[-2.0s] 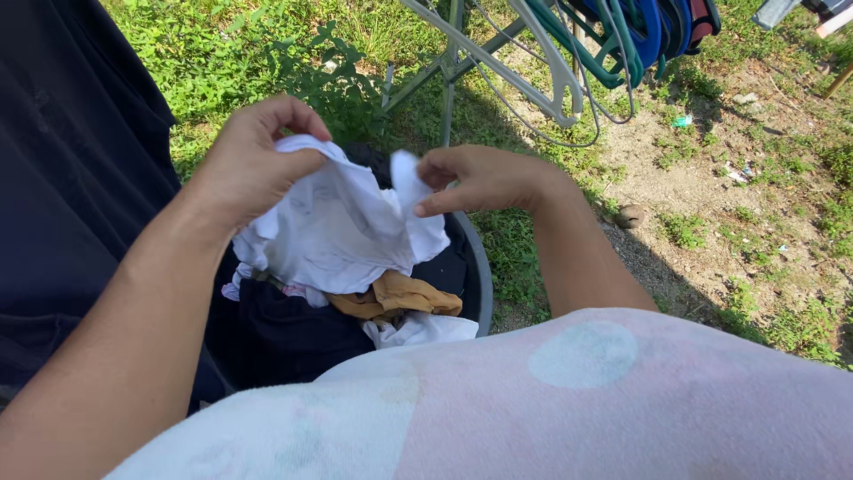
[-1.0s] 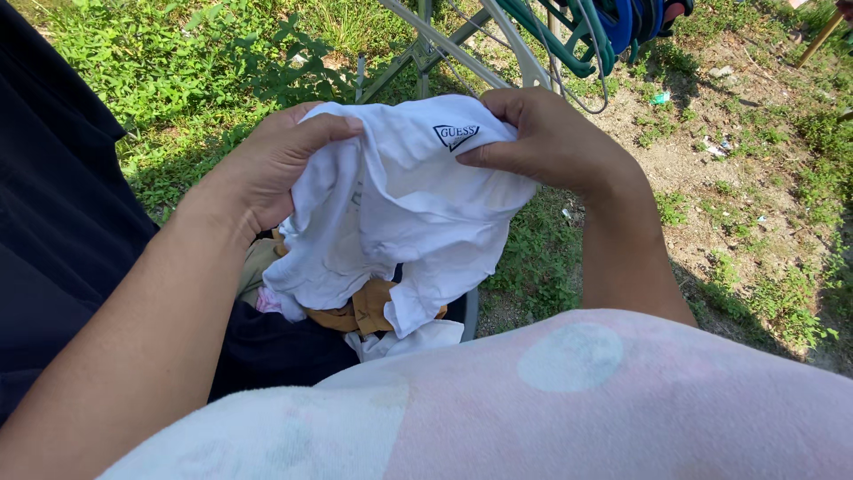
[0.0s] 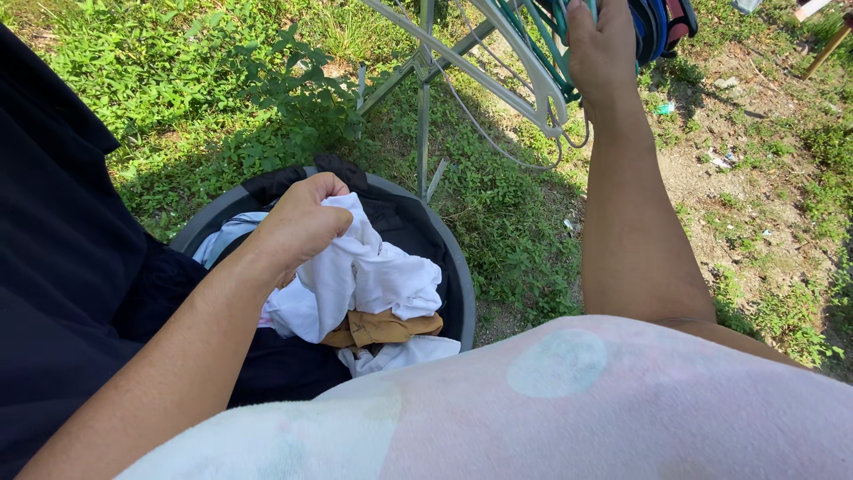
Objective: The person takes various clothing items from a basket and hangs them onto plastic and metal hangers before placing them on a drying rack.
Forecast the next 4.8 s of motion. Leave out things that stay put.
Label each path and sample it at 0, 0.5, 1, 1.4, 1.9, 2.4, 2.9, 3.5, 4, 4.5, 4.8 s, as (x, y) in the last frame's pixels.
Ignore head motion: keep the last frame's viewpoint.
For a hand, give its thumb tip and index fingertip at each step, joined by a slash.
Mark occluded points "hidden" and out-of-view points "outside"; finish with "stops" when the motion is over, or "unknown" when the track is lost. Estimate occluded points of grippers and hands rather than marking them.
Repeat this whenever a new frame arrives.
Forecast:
white Guess T-shirt: (360, 267) (345, 253) (342, 269) (340, 272) (344, 271) (347, 276) (322, 289) (295, 265) (295, 238) (315, 253) (317, 261)
light teal plastic hanger: (546, 40) (503, 118) (449, 146) (503, 139) (489, 175) (260, 228) (327, 151) (231, 137) (228, 122) (275, 172) (293, 179)
left hand: (345, 228)/(349, 214) (304, 200)/(299, 188) (277, 237)/(279, 232) (283, 239)/(281, 235) (280, 250)/(284, 229) (287, 271)/(287, 255) (274, 260)/(302, 218) (203, 227)/(233, 168) (115, 174)/(98, 168) (120, 160)/(147, 156) (112, 170)/(116, 175)
right hand: (570, 5)/(568, 4) (531, 171)/(522, 178) (486, 211)/(480, 213) (506, 212)/(501, 213) (487, 258)/(482, 259) (383, 314)/(371, 309) (359, 221)/(338, 205) (333, 204)/(311, 194) (353, 164)/(364, 155) (354, 203)/(347, 186) (357, 205)/(358, 187)

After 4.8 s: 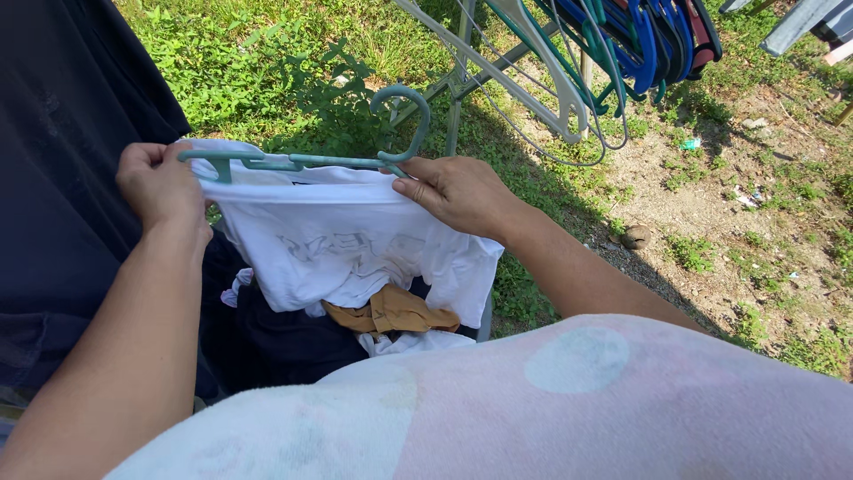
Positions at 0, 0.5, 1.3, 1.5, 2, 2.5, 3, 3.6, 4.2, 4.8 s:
white Guess T-shirt: (353, 240) (368, 244) (338, 190) (352, 157) (336, 162) (309, 172) (230, 285) (166, 196) (72, 218) (135, 230)
light teal plastic hanger: (340, 161) (354, 135) (337, 44) (338, 76) (333, 58) (264, 43) (72, 32) hidden hidden hidden
tan shorts with white pockets: (393, 312) (393, 312) (393, 312) (393, 312) (393, 312) (393, 312) (393, 312) (367, 285) (353, 269) (405, 235)
left hand: (181, 144)/(183, 149) (272, 119)/(251, 127) (198, 82)/(161, 61) (174, 62)/(135, 36) outside (235, 4)/outside (165, 105)/(84, 45) (350, 279)/(342, 229) (156, 315)/(97, 301) (325, 346)/(283, 302)
right hand: (399, 186)/(398, 172) (391, 145)/(388, 130) (495, 70)/(489, 85) outside/(562, 21) (502, 33)/(506, 35) (368, 52)/(386, 72) (135, 207)/(153, 143) (263, 314)/(247, 302) (395, 309)/(393, 296) (414, 281)/(421, 283)

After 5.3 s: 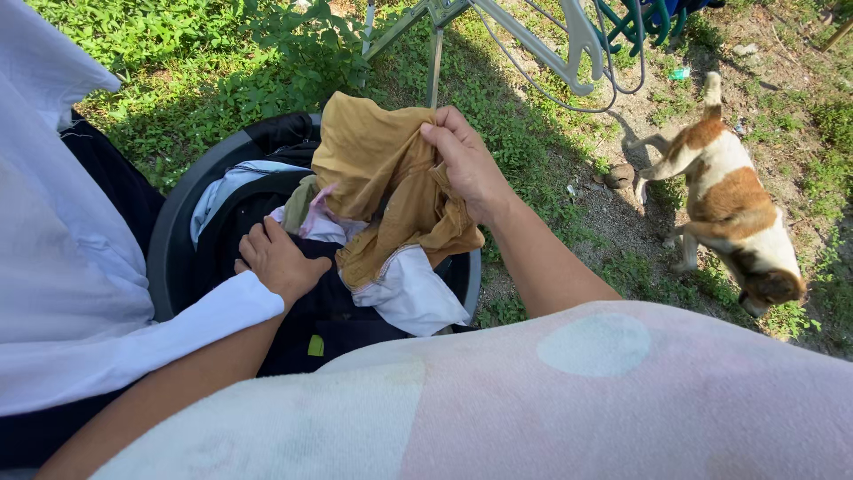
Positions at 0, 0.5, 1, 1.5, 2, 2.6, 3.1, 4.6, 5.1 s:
tan shorts with white pockets: (393, 193) (399, 152) (391, 200) (354, 204) (385, 180) (336, 169) (326, 154) (350, 222) (352, 223)
thin wire hanger: (553, 64) (553, 64) (553, 64) (553, 64) (553, 64) hidden hidden (558, 37) (488, 165)
left hand: (335, 255)/(282, 220) (335, 190)/(368, 209) (362, 249)/(387, 271) (296, 103)/(335, 108) (318, 177)/(263, 128) outside outside (297, 110)/(277, 122) (302, 116)/(273, 121)
right hand: (425, 131)/(422, 137) (500, 65)/(458, 59) (478, 88)/(442, 93) (368, 193)/(365, 149) (438, 100)/(421, 50) (520, 68)/(523, 48) (529, 51)/(529, 26) outside (499, 95)/(497, 113)

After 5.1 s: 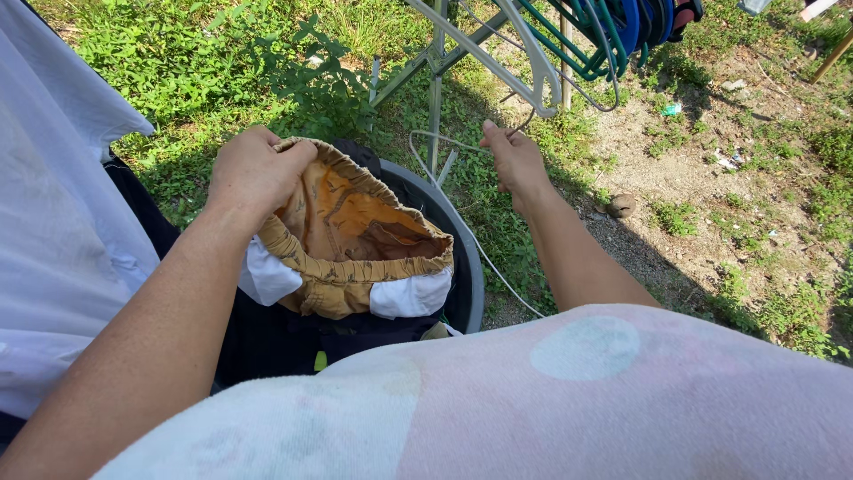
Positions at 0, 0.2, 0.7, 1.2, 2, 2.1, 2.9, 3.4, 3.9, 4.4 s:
tan shorts with white pockets: (353, 240) (344, 259) (335, 265) (316, 220) (331, 209) (331, 210) (351, 241) (337, 243) (350, 213) (328, 189)
thin wire hanger: (480, 187) (423, 167) (290, 147) (302, 126) (349, 156) (352, 153) (372, 183) (364, 173) (358, 152) (346, 120)
left hand: (307, 150)/(281, 157) (305, 184)/(284, 199) (294, 187)/(278, 202) (222, 123)/(236, 134) (282, 143)/(264, 154) (261, 184)/(251, 169) (299, 257)/(277, 224) (274, 184)/(253, 180) (266, 182)/(221, 191) (221, 126)/(168, 153)
right hand: (485, 124)/(485, 140) (469, 150)/(458, 159) (413, 158)/(394, 161) (429, 134)/(412, 139) (362, 150)/(361, 117) (374, 142)/(380, 81) (374, 165)/(372, 166) (415, 178)/(401, 135) (479, 131)/(467, 144) (444, 179)/(441, 159)

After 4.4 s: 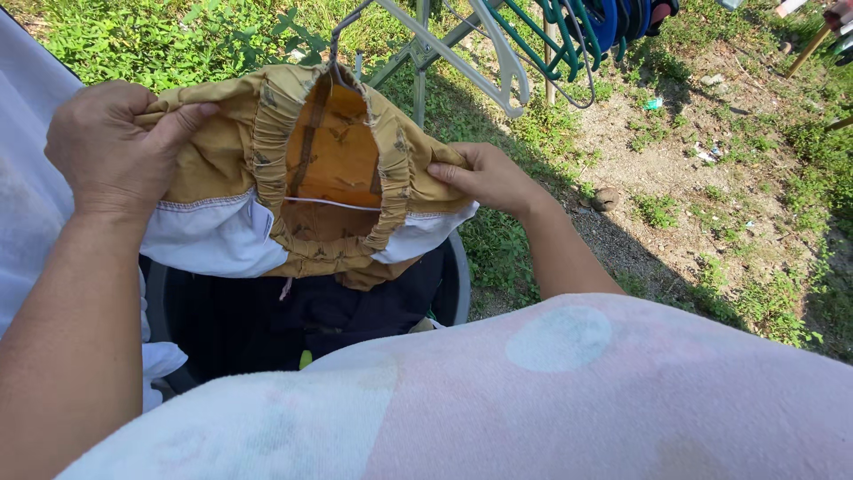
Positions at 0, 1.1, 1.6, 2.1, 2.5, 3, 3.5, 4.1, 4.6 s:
tan shorts with white pockets: (313, 180) (216, 170) (200, 199) (130, 189) (63, 179) stops
dark shorts with lime patches: (333, 320) (333, 320) (333, 320) (333, 320) (287, 302) (317, 251) (370, 168) (342, 184) (352, 222)
left hand: (205, 118)/(150, 145) (16, 34)/(90, 4) (149, 116)/(81, 25) unknown
right hand: (431, 173)/(428, 153) (224, 154)/(205, 122) (241, 309)/(216, 257) (331, 362)/(313, 306) (349, 350)/(348, 299) (375, 251)/(365, 243) (449, 134)/(412, 126) (391, 227)/(393, 181) (369, 162)/(374, 161)

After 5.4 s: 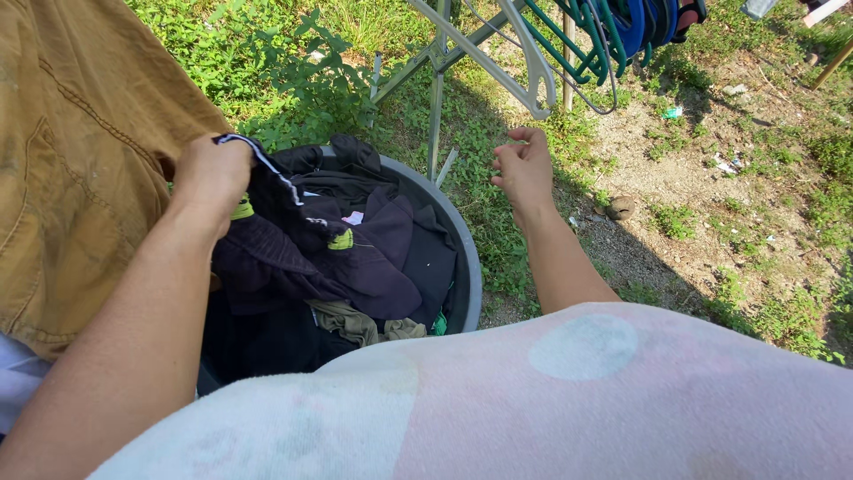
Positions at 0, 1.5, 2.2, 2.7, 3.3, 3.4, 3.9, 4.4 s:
thin wire hanger: (581, 64) (471, 165) (408, 216) (301, 178) (311, 139) (282, 139) (341, 115) (316, 171)
dark shorts with lime patches: (313, 247) (335, 244) (313, 255) (301, 256) (299, 256) (294, 244) (302, 237) (294, 226)
left hand: (244, 153)/(249, 162) (315, 158)/(300, 181) (252, 177)/(241, 206) (259, 171)/(245, 188) (266, 158)/(265, 187) (260, 135)/(272, 150) (202, 144)/(199, 134) (106, 81)/(94, 86)
right hand: (512, 149)/(519, 137) (471, 165)/(471, 170) (406, 209)/(413, 213) (370, 177)/(352, 194) (391, 131)/(396, 174) (374, 155)/(384, 191) (415, 126)/(409, 161) (382, 174)/(387, 195)

